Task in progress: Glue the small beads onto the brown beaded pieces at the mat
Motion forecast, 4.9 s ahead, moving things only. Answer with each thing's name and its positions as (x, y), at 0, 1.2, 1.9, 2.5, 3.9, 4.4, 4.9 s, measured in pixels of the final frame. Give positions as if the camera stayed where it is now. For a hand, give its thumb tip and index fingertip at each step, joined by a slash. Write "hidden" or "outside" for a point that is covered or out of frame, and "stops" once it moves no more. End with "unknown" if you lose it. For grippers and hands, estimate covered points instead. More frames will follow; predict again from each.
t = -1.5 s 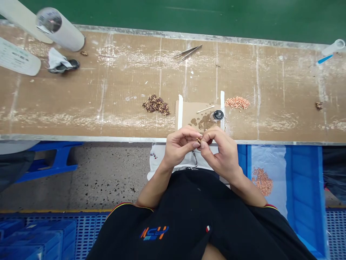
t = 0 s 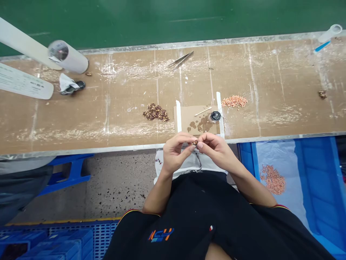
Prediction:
small brown beaded piece: (195, 143) (196, 146) (287, 110) hidden hidden hidden hidden
small brown beaded piece: hidden hidden hidden (146, 131) (188, 124) (186, 128) (186, 128)
left hand: (197, 145)/(197, 142) (198, 146)/(195, 144) (163, 120)/(165, 121) (146, 131)/(148, 133) (186, 124)/(185, 119) (186, 127)/(185, 122) (185, 128)/(185, 123)
right hand: (195, 143)/(199, 148) (194, 145)/(200, 151) (285, 113)/(286, 118) (297, 101)/(298, 101) (237, 110)/(238, 113) (233, 111)/(233, 114) (229, 109)/(229, 114)

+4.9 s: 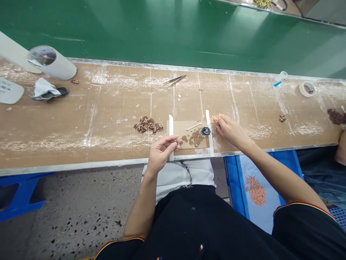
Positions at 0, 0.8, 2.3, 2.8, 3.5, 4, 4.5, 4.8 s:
small brown beaded piece: (179, 142) (179, 141) (179, 142) (178, 142) (179, 143) (179, 150) (180, 157) (183, 158)
left hand: (179, 143)/(178, 137) (179, 143)/(179, 138) (179, 144)/(180, 138) (179, 145)/(180, 139) (179, 146)/(181, 139) (179, 150)/(181, 144) (182, 160)/(183, 152) (185, 161)/(186, 152)
right hand: (217, 125)/(217, 130) (217, 132)/(222, 134) (210, 131)/(214, 133) (209, 130)/(213, 132) (209, 131)/(213, 132) (207, 134)/(211, 138) (182, 156)/(186, 162) (184, 157)/(188, 163)

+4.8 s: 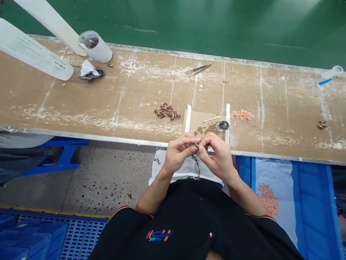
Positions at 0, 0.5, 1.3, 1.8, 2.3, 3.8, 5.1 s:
small brown beaded piece: (197, 146) (196, 149) (196, 148) (196, 151) (214, 144) hidden hidden
left hand: (199, 149)/(200, 141) (199, 152)/(200, 143) (195, 150)/(199, 146) (195, 150)/(196, 152) (174, 131)/(177, 128) (192, 129)/(191, 127) (185, 126)/(187, 121)
right hand: (198, 146)/(201, 152) (195, 149)/(199, 154) (195, 147)/(198, 154) (195, 150)/(199, 155) (215, 143)/(216, 150) (245, 123)/(247, 125) (243, 126)/(243, 128)

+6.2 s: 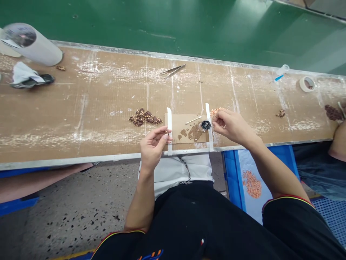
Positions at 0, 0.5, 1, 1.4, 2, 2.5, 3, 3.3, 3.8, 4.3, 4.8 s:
small brown beaded piece: (168, 132) (169, 132) (169, 134) (170, 134) (177, 137) (190, 148) (188, 149) stops
left hand: (169, 133)/(167, 128) (170, 135)/(168, 128) (170, 135)/(169, 129) (170, 136)/(169, 129) (179, 141)/(177, 132) (192, 151)/(190, 143) (192, 154)/(189, 146) (191, 153)/(190, 144) (189, 154)/(192, 149) stops
right hand: (214, 124)/(218, 126) (210, 124)/(213, 126) (210, 124)/(212, 126) (210, 124)/(212, 127) (205, 130)/(210, 137) (203, 143)/(205, 151) (189, 149)/(193, 156) (189, 149)/(192, 155) (182, 154)/(192, 156) (186, 153)/(189, 156) (186, 153)/(193, 156)

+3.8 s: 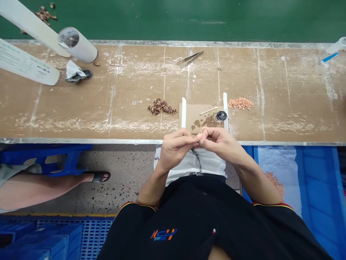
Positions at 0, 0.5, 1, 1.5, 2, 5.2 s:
small brown beaded piece: (198, 139) (198, 141) (200, 140) (201, 144) (201, 146) hidden
left hand: (200, 143)/(203, 137) (200, 143)/(200, 137) (198, 142)/(201, 139) (201, 144)/(198, 138) (201, 144)/(200, 137) (147, 118)/(144, 113)
right hand: (192, 142)/(203, 145) (197, 140)/(201, 145) (197, 141)/(204, 146) (200, 144)/(205, 148) (200, 145)/(204, 150) unknown

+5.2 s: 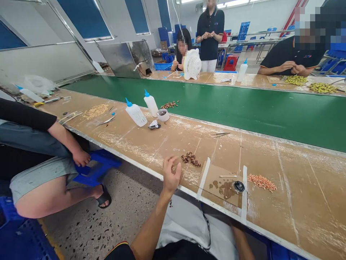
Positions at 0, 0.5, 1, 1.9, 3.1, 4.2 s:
small brown beaded piece: hidden hidden hidden (183, 163) (210, 174) (208, 177)
left hand: (181, 162)/(180, 157) (186, 160)/(190, 152) (185, 160)/(187, 162) (181, 165)/(185, 166) (212, 175)/(212, 171) (208, 177)/(210, 173)

